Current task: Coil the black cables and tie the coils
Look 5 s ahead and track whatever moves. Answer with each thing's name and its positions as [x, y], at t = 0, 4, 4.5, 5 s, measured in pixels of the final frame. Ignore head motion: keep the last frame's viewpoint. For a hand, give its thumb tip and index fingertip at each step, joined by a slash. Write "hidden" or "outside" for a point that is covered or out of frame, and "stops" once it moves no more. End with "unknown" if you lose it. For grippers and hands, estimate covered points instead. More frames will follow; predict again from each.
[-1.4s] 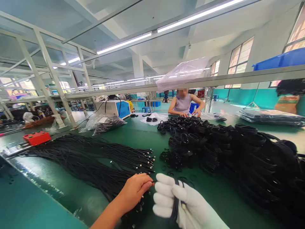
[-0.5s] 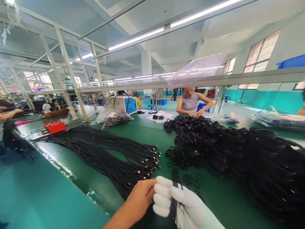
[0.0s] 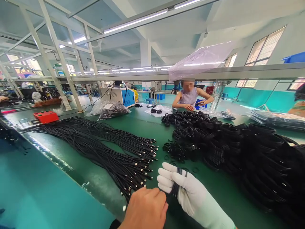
black cable: [176, 184] [158, 223] [159, 222] [167, 196]
left hand: [150, 197]/[150, 206] [136, 221]/[136, 227] unknown
right hand: [164, 172]/[157, 166] [136, 227]/[122, 223] [149, 208]/[135, 190] [148, 196]/[141, 184]

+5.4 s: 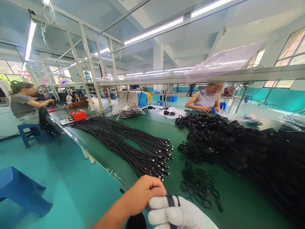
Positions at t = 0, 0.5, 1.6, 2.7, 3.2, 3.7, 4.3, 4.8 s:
black cable: [172, 207] [186, 194] [178, 215] [182, 216] [190, 217] [184, 207] [188, 195] [186, 199]
left hand: [155, 192]/[154, 201] [155, 210]/[159, 216] [159, 198]/[156, 204] [162, 207]/[172, 206] [170, 206]/[181, 211] [166, 192]/[176, 199] [165, 181]/[170, 179] [164, 186]/[169, 183]
right hand: [160, 215]/[146, 203] [172, 180]/[164, 172] [158, 210]/[149, 219] outside/[158, 223] [180, 222]/[166, 210] [177, 202]/[164, 192] [174, 193]/[160, 192] [169, 198]/[157, 195]

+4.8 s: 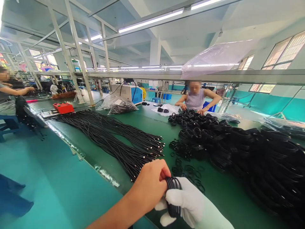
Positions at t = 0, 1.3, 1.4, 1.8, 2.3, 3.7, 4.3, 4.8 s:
black cable: [173, 196] [171, 199] [172, 200] [185, 185] [199, 174] [186, 177] [175, 185] [195, 186]
left hand: [153, 183]/[158, 180] [150, 186]/[157, 186] [151, 187]/[157, 187] [147, 166]/[148, 167] [158, 185]/[160, 189] [161, 196]/[167, 193] [166, 206]/[168, 181] [161, 191]/[162, 198]
right hand: [157, 196]/[146, 192] [155, 199]/[147, 194] [155, 198]/[148, 195] [176, 176]/[165, 174] [185, 165]/[177, 162] [167, 185]/[163, 169] [155, 191]/[157, 163] [179, 202]/[171, 178]

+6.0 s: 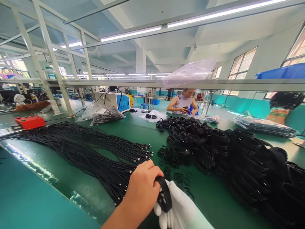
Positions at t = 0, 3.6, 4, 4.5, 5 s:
black cable: hidden [166, 192] [167, 201] [181, 188] [170, 202]
left hand: [144, 183]/[155, 179] [144, 171]/[151, 172] [153, 185]/[153, 195] [151, 175]/[153, 185] [155, 203]/[144, 207]

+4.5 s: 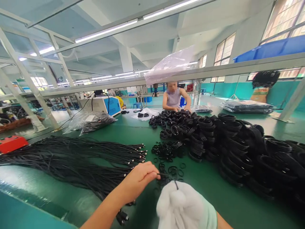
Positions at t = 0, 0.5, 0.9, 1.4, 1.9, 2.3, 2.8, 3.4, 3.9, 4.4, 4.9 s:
black cable: [173, 180] [162, 196] [159, 203] [176, 176] [161, 196] [163, 195] [167, 191] [155, 214] [167, 184] [159, 209] [163, 213]
left hand: [144, 174]/[148, 183] [148, 201]/[139, 207] [143, 183]/[142, 187] [140, 199]/[138, 209] [145, 183]/[144, 188] [146, 207]/[141, 208] [134, 185]/[137, 191] [143, 213]/[139, 208] [135, 206]/[141, 209] [148, 208]/[141, 201] [144, 199]/[145, 197]
right hand: [164, 195]/[150, 208] [151, 183]/[142, 188] [147, 211]/[141, 214] [164, 160]/[160, 160] [150, 216]/[130, 214] [147, 193]/[139, 189] [154, 181]/[145, 175] [144, 228]/outside [154, 175]/[146, 168] [146, 215]/[135, 213] [152, 215]/[139, 218]

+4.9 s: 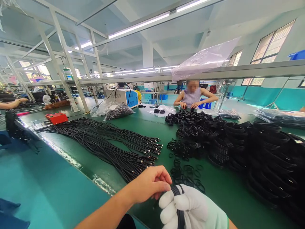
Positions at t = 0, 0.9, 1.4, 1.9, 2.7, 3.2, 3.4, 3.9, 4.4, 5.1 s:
black cable: [178, 205] [179, 205] [184, 203] [173, 197] [174, 195] [172, 199] [173, 198] [176, 191] [172, 198] [191, 173]
left hand: [159, 187]/[160, 186] [160, 196]/[171, 190] [165, 193]/[176, 196] [156, 184]/[167, 190] [156, 187]/[164, 180] [150, 184]/[159, 183] [151, 183]/[156, 176] [158, 199]/[161, 196] [149, 185]/[157, 187] [159, 179]/[160, 182]
right hand: [169, 202]/[155, 201] [166, 205]/[154, 203] [175, 200]/[163, 195] [161, 216]/[149, 183] [159, 200]/[147, 194] [155, 204]/[148, 199] [158, 202]/[150, 200] [161, 185]/[154, 186] [153, 203]/[149, 200] [170, 169]/[170, 163]

